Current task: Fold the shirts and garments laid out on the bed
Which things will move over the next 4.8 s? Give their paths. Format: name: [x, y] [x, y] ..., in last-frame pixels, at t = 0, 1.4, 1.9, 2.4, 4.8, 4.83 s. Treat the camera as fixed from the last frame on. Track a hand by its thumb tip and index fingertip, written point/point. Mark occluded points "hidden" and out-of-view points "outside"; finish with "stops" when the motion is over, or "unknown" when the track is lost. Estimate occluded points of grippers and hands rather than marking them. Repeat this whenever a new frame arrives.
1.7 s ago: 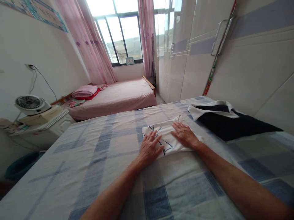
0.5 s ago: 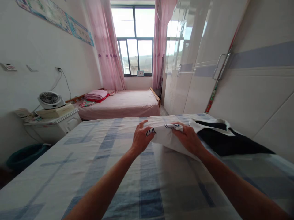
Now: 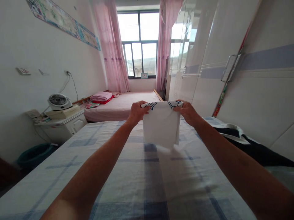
white T-shirt with blue bow print: [161, 123] [161, 149] [159, 149] [158, 149] [233, 140] [233, 140]
left hand: [151, 108]/[150, 108] [157, 150]/[148, 140] [157, 150]/[149, 140] [154, 148]/[149, 141] [146, 142]/[147, 144] [146, 142]/[147, 144]
right hand: [173, 109]/[173, 107] [168, 142]/[168, 138] [188, 168]/[190, 170] [176, 158]/[176, 155] [274, 142]/[277, 141] [274, 142]/[277, 141]

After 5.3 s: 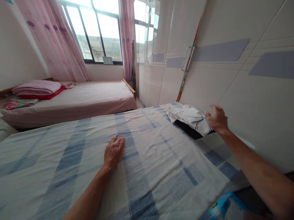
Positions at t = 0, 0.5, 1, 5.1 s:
white T-shirt with blue bow print: [190, 117] [190, 117] [190, 117] [82, 155]
left hand: [123, 139]/[124, 140] [125, 139]/[125, 139] [126, 143]/[125, 138] [69, 126]/[67, 124]
right hand: [206, 111]/[211, 105] [186, 115]/[188, 113] [135, 140]/[134, 132] [145, 132]/[143, 130]

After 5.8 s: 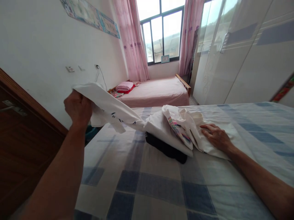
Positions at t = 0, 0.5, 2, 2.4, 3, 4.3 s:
white T-shirt with blue bow print: [107, 110] hidden [98, 157] stops
black shirt with white collar: [165, 149] [165, 149] hidden [110, 122] [135, 135] [135, 135]
pale grey shirt with black script: [164, 131] [164, 131] [164, 131] [164, 131] [188, 127] [106, 112]
right hand: [203, 130]/[200, 128] [203, 130]/[200, 128] [205, 130]/[204, 133] [205, 131]/[203, 133] [205, 130]/[203, 133] [204, 134]/[198, 135]

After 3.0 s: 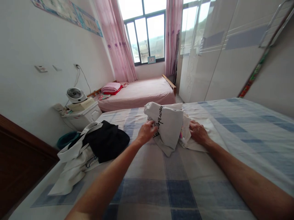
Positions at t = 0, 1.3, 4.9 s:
pale grey shirt with black script: [166, 125] [79, 117] [71, 149]
white lettered shirt with striped sleeves: [202, 134] [202, 134] [172, 109]
left hand: [156, 127]/[156, 125] [40, 82]/[42, 85] [106, 89]/[107, 88]
right hand: [187, 127]/[186, 129] [186, 130]/[182, 131] [268, 73]/[255, 88]

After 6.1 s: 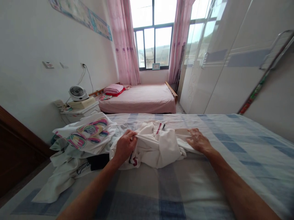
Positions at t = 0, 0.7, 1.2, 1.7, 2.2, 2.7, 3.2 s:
white lettered shirt with striped sleeves: [160, 145] [187, 134] [181, 158] [183, 159] [181, 161] [183, 162] [173, 167]
left hand: [135, 138]/[139, 137] [124, 119]/[125, 118] [147, 141]/[147, 141] [146, 142]/[147, 142] [145, 140]/[146, 138] [135, 134]/[137, 136] [142, 135]/[145, 139]
right hand: [189, 138]/[188, 132] [276, 109]/[273, 105] [208, 144]/[207, 141] [207, 147]/[206, 146] [203, 145]/[201, 143] [212, 140]/[211, 138] [212, 140]/[206, 141]

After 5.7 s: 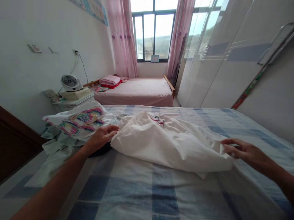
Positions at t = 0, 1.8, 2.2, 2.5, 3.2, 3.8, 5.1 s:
white lettered shirt with striped sleeves: [170, 144] [166, 165] [162, 169] [165, 167] [183, 143] [179, 143] [178, 146]
left hand: [120, 133]/[122, 132] [125, 140]/[128, 143] [131, 123]/[129, 116] [129, 124]/[130, 124] [143, 108]/[143, 106] [141, 124]/[140, 125] [129, 137]/[129, 140]

